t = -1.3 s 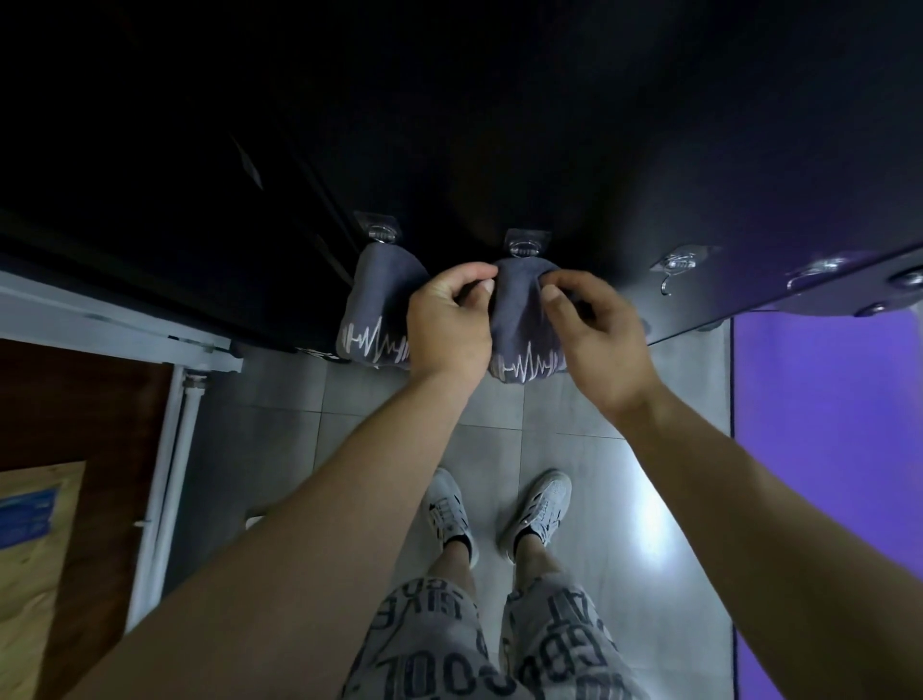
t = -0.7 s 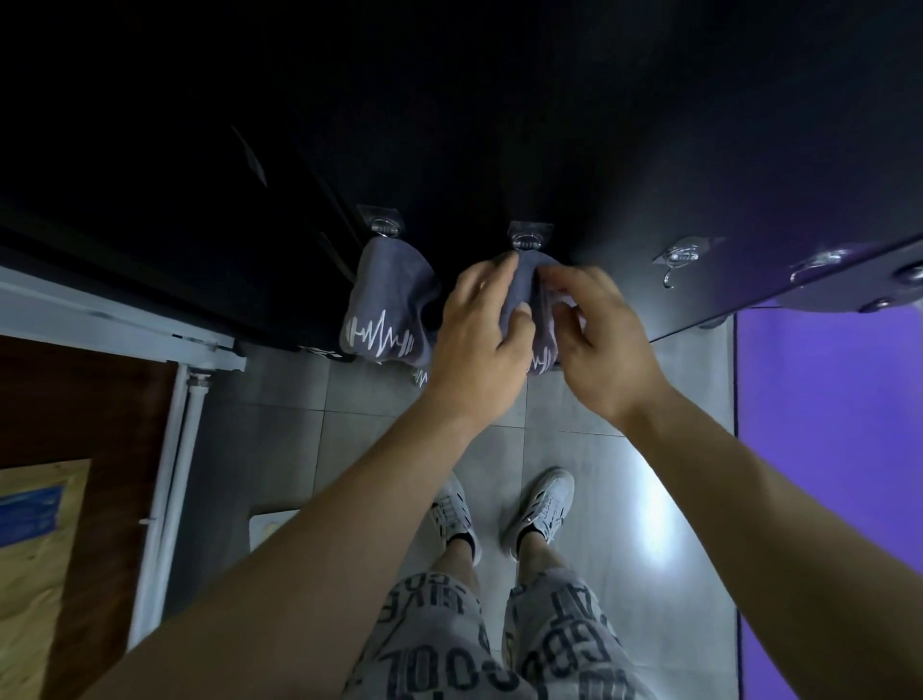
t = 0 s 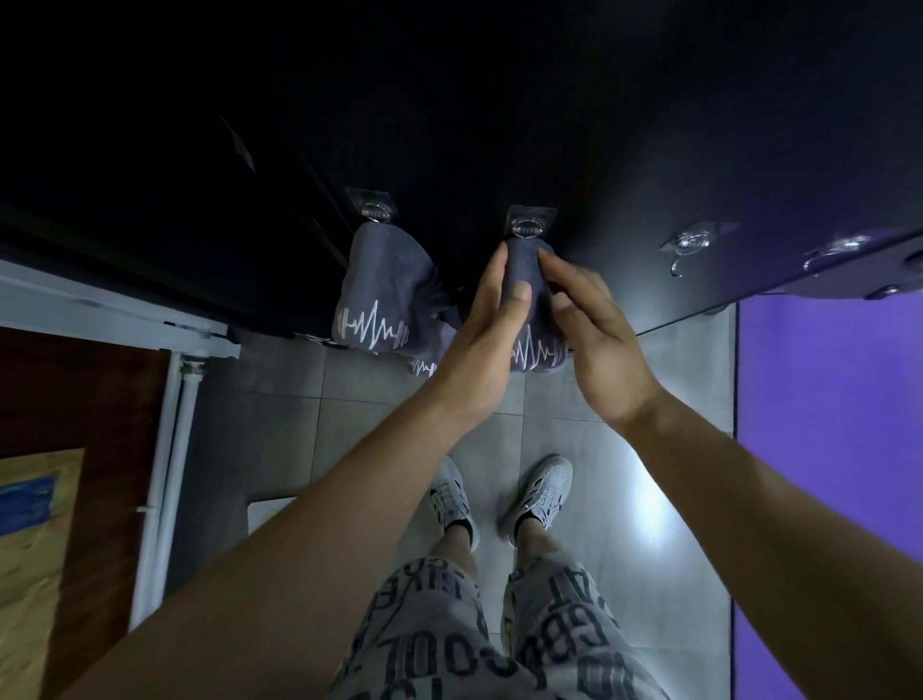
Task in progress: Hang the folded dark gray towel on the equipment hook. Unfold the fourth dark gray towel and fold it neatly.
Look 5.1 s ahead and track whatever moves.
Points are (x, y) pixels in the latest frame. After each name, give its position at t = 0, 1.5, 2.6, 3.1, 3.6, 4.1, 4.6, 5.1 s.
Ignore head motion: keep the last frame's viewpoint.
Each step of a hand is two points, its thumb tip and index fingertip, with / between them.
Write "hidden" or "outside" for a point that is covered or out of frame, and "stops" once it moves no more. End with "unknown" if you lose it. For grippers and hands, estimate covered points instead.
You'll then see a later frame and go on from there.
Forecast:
left hand: (534, 283)/(503, 247) outside outside outside outside outside outside outside
right hand: (553, 303)/(536, 263) outside outside outside outside outside outside outside

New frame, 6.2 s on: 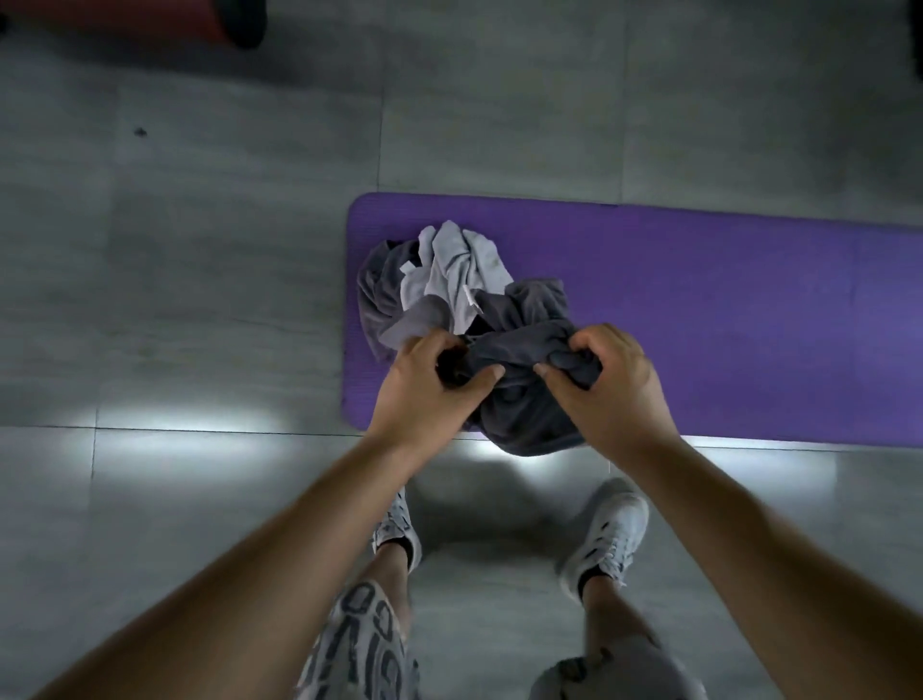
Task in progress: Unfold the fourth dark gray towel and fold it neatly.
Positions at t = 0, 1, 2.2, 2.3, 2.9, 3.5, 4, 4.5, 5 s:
dark gray towel with white logo and tag: (525, 368) (831, 343) (713, 346) (709, 346) (740, 325) (737, 347) (734, 349) (738, 339) (720, 325)
left hand: (501, 369)/(472, 351) (848, 355)/(816, 341) (686, 342)/(669, 323) (689, 335)/(674, 323) (817, 351)/(765, 307) (762, 327)/(760, 330) (755, 329)/(768, 332) (759, 306)/(745, 307) (717, 300)/(706, 308)
right hand: (543, 367)/(568, 358) (876, 348)/(887, 340) (761, 328)/(760, 305) (761, 327)/(774, 307) (782, 305)/(776, 309) (775, 327)/(766, 315) (777, 337)/(771, 330) (800, 334)/(787, 321) (795, 311)/(815, 310)

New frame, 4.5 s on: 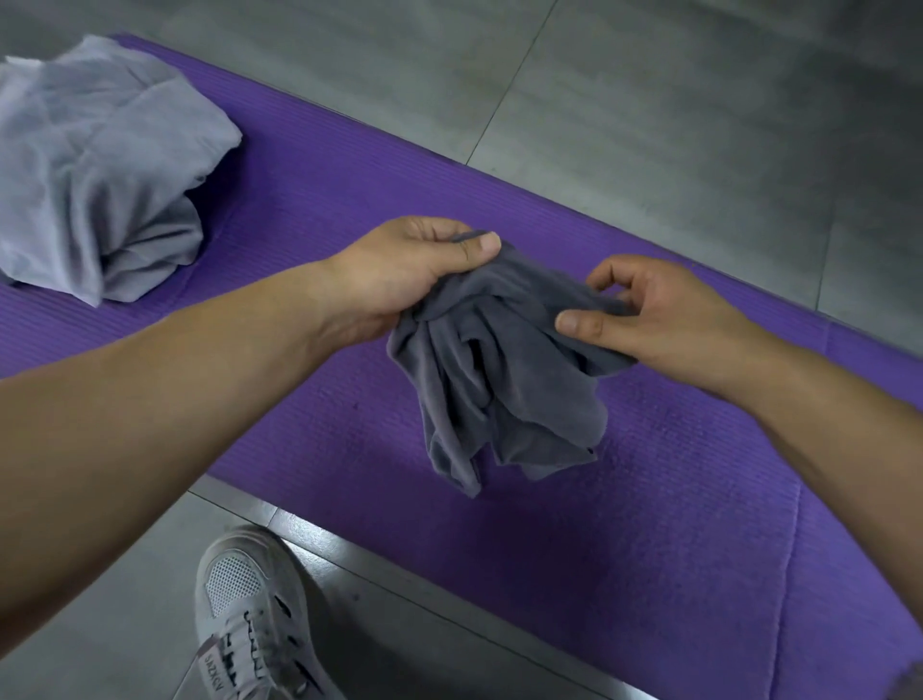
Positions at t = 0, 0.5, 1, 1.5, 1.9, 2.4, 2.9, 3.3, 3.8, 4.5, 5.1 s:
dark gray towel with white logo and tag: (505, 361) (497, 336) (541, 356) (516, 376) (508, 379) (515, 372) (517, 380) (538, 347) (495, 347) (454, 350) (416, 293)
left hand: (501, 244)/(499, 266) (444, 231)/(439, 257) (529, 309)/(522, 273) (479, 356)/(477, 340) (497, 329)/(498, 326) (509, 255)/(517, 281) (508, 319)/(535, 304) (471, 341)/(447, 360) (481, 303)/(501, 297) (425, 292)/(419, 283) (276, 324)/(279, 344)
right hand: (562, 320)/(573, 316) (607, 310)/(655, 326) (615, 260)/(600, 263) (601, 328)/(606, 302) (565, 297)/(555, 303) (537, 306)/(540, 247) (524, 290)/(524, 302) (641, 185)/(638, 204) (506, 301)/(508, 308) (415, 270)/(423, 285) (370, 116)/(364, 136)

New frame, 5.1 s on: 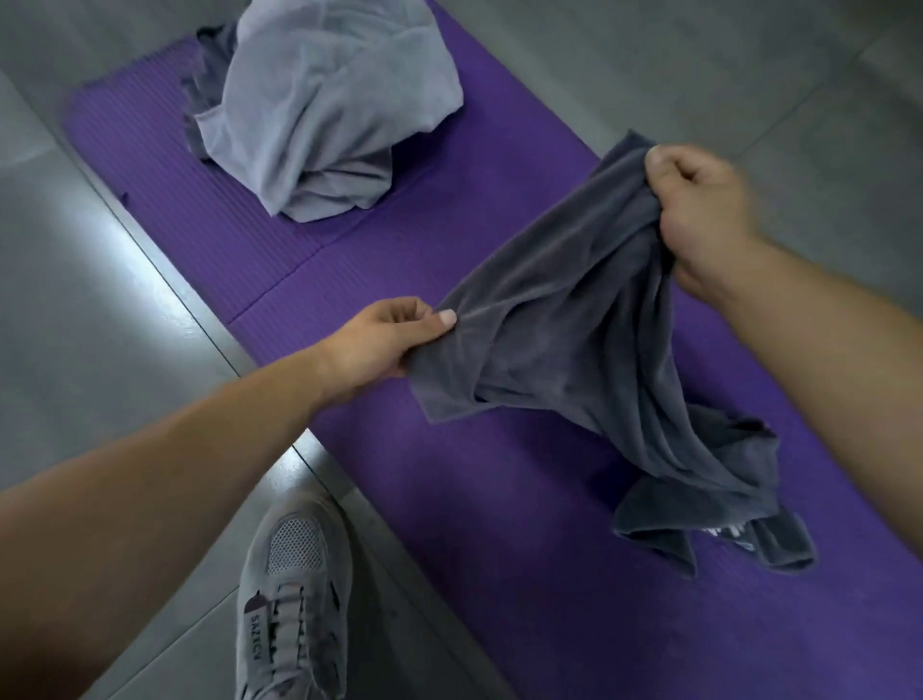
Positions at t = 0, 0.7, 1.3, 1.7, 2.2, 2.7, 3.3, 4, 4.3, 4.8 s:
dark gray towel with white logo and tag: (613, 354) (546, 357) (531, 342) (528, 343) (550, 352) (586, 351) (656, 415) (707, 493) (723, 501) (776, 566)
left hand: (458, 323)/(446, 340) (306, 266)/(311, 283) (313, 299)/(318, 287) (388, 271)/(398, 242) (573, 302)/(571, 304) (582, 255)/(572, 258) (725, 398)/(709, 394) (858, 573)/(828, 558) (823, 509)/(820, 497) (903, 621)/(868, 579)
right hand: (649, 153)/(634, 172) (586, 187)/(576, 197) (552, 172)/(553, 176) (527, 247)/(544, 264) (624, 348)/(631, 351) (693, 377)/(729, 387) (762, 468)/(748, 481) (828, 576)/(869, 597) (836, 641)/(869, 676) outside

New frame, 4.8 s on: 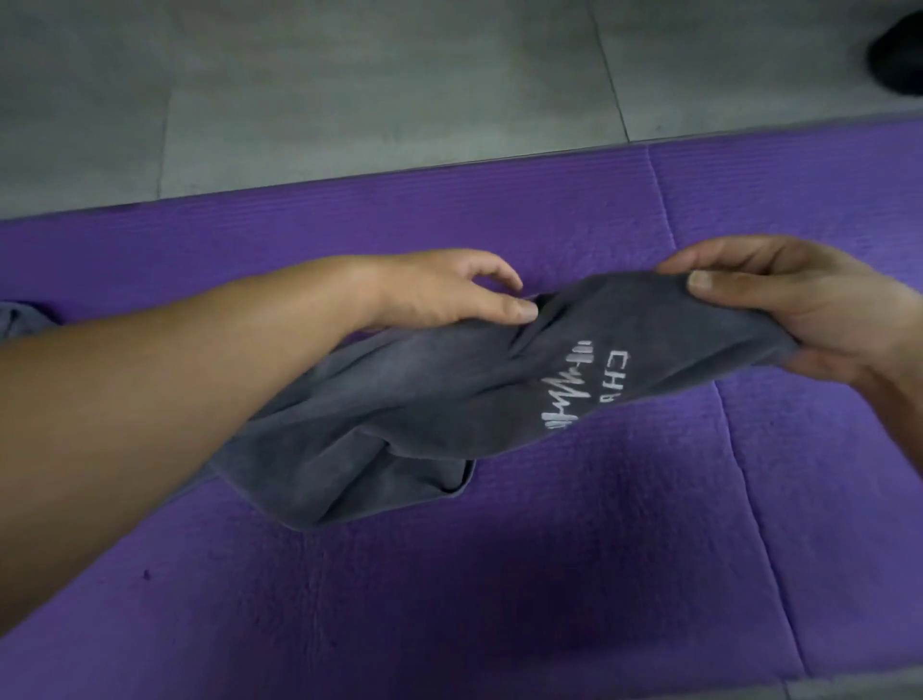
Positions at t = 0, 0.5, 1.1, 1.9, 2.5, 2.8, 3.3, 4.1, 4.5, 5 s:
dark gray towel with white logo and tag: (425, 397) (469, 364) (495, 351) (434, 339) (449, 349) (456, 354) (460, 358) (477, 379) (470, 359) (401, 375)
left hand: (537, 320)/(526, 301) (516, 262)/(501, 254) (524, 211)/(533, 206) (572, 352)/(531, 309) (586, 374)/(548, 314) (600, 357)/(563, 296) (586, 342)/(557, 293) (425, 234)/(429, 242) (491, 231)/(473, 203) (361, 301)/(354, 277)
right hand: (709, 291)/(665, 281) (725, 261)/(736, 292) (754, 232)/(754, 204) (701, 325)/(706, 335) (711, 416)/(729, 434) (797, 379)/(790, 402) (772, 403)/(792, 410) (652, 217)/(654, 225) (655, 206)/(674, 180) (529, 287)/(547, 256)

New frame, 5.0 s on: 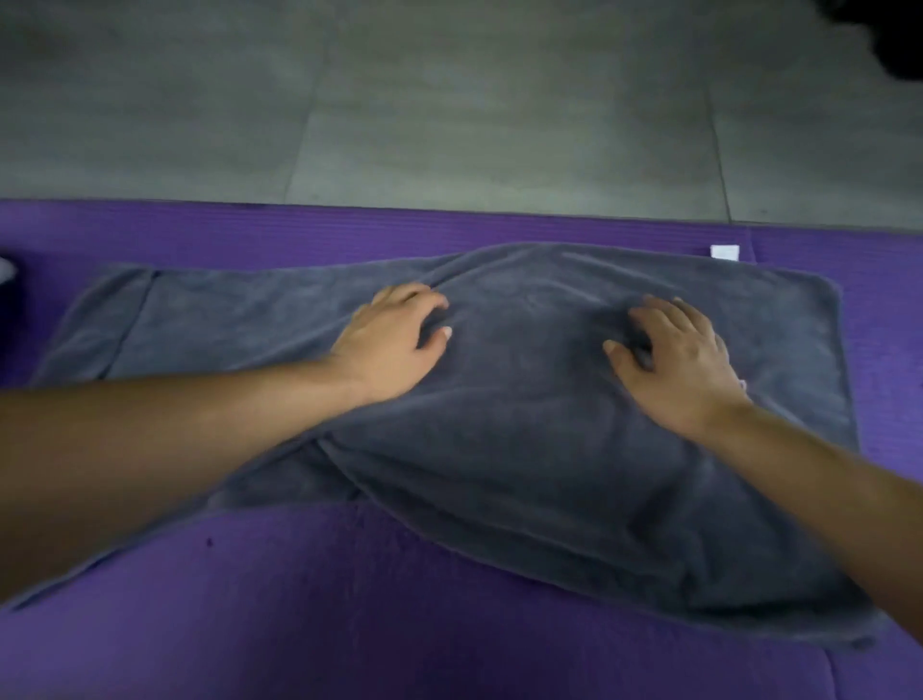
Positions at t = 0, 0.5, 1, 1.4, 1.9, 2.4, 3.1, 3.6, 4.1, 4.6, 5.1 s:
dark gray towel with white logo and tag: (469, 404) (362, 393) (340, 379) (308, 367) (335, 379) (325, 402) (266, 428) (211, 415) (131, 415) (131, 432) (248, 473)
left hand: (447, 328)/(442, 304) (159, 302)/(165, 274) (158, 257)/(160, 235) (194, 526)/(211, 516) (210, 516)/(216, 501) (175, 579)/(196, 563) outside outside outside outside outside
right hand: (610, 345)/(630, 317) (340, 269)/(351, 257) (347, 233)/(352, 224) (318, 505)/(327, 495) (343, 500)/(354, 490) (343, 588)/(347, 589) (57, 274)/(86, 258) (68, 269)/(87, 254) outside outside (154, 165)/(119, 127)

